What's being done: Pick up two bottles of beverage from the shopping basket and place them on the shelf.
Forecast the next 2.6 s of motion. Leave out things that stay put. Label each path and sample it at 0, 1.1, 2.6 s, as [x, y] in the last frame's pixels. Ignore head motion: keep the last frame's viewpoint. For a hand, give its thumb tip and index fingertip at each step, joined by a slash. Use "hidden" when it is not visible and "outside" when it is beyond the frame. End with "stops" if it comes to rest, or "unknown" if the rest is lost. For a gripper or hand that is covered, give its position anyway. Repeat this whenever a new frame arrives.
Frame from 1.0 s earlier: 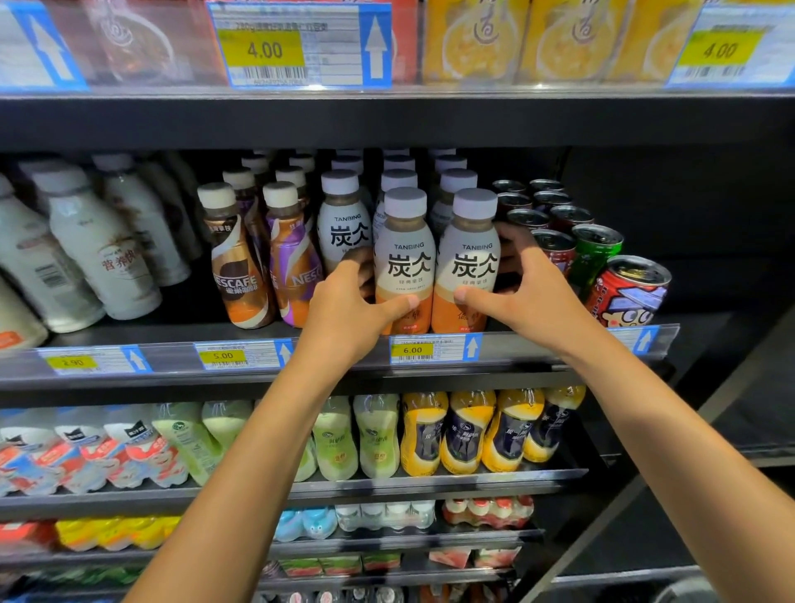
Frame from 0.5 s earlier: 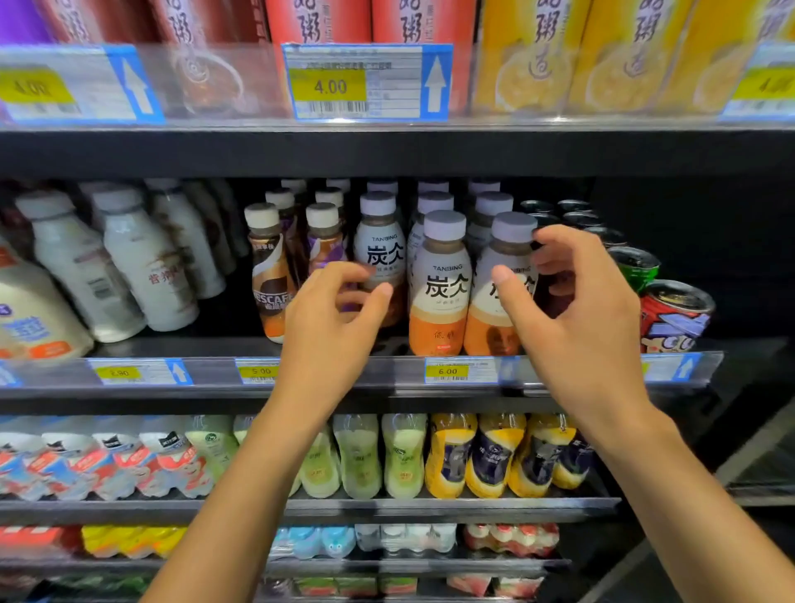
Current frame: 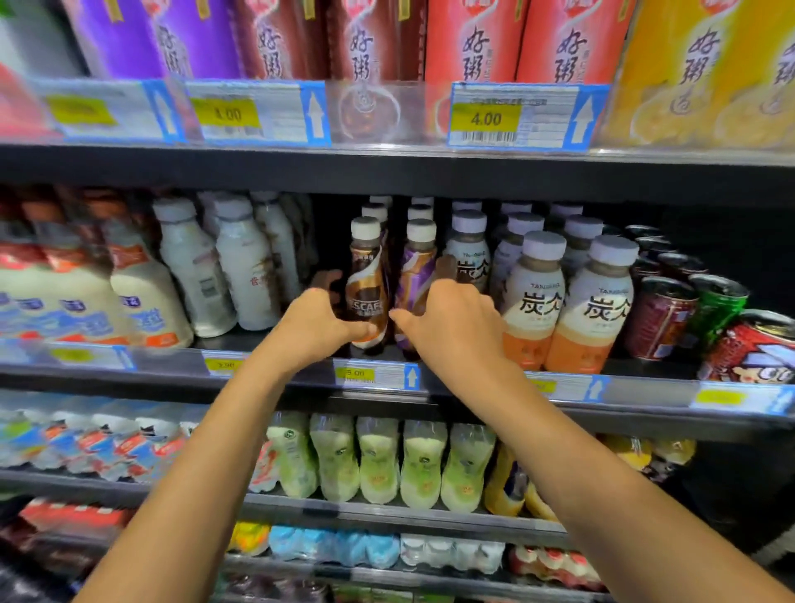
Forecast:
left hand: [383, 330]/[350, 308] [378, 328]/[357, 284] [377, 331]/[358, 286]
right hand: [392, 305]/[429, 312] [388, 318]/[432, 322] [400, 322]/[430, 324]

